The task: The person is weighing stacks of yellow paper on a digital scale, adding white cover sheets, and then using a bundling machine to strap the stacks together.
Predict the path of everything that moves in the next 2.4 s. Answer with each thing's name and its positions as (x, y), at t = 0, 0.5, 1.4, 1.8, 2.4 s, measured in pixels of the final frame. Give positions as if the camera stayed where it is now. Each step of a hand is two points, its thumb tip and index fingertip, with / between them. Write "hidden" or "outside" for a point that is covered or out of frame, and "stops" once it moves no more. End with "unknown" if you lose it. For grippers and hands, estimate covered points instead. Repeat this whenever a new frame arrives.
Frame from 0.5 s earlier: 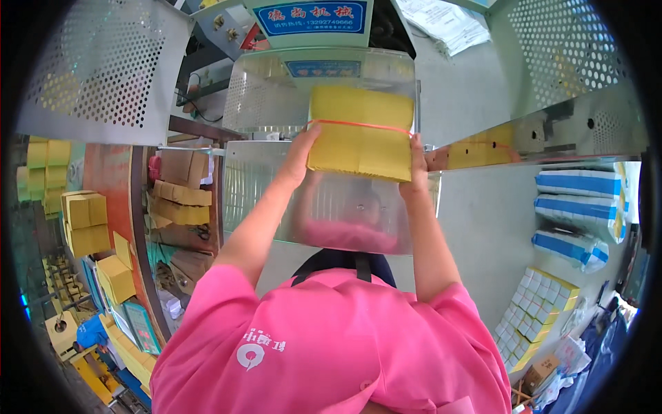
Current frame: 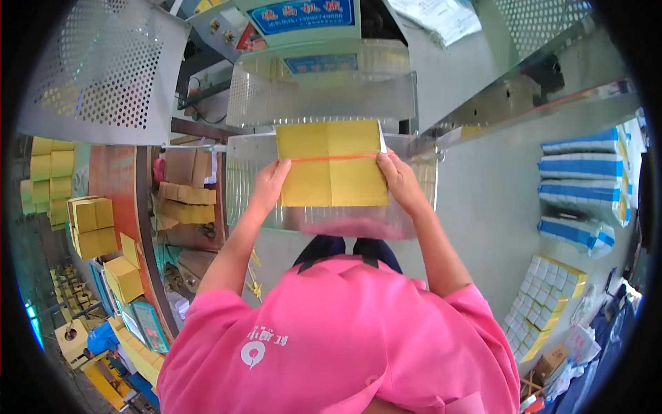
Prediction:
yellow paper stack with red strap: (331, 164) (341, 184) (346, 184) (335, 226) (468, 340)
left hand: (287, 160)/(294, 160) (293, 179)/(291, 172) (273, 151)/(292, 154) (299, 198)/(312, 200) (485, 314)/(482, 315)
right hand: (383, 154)/(378, 150) (412, 184)/(400, 180) (428, 183)/(424, 170) (384, 241)/(388, 226) (473, 359)/(475, 346)

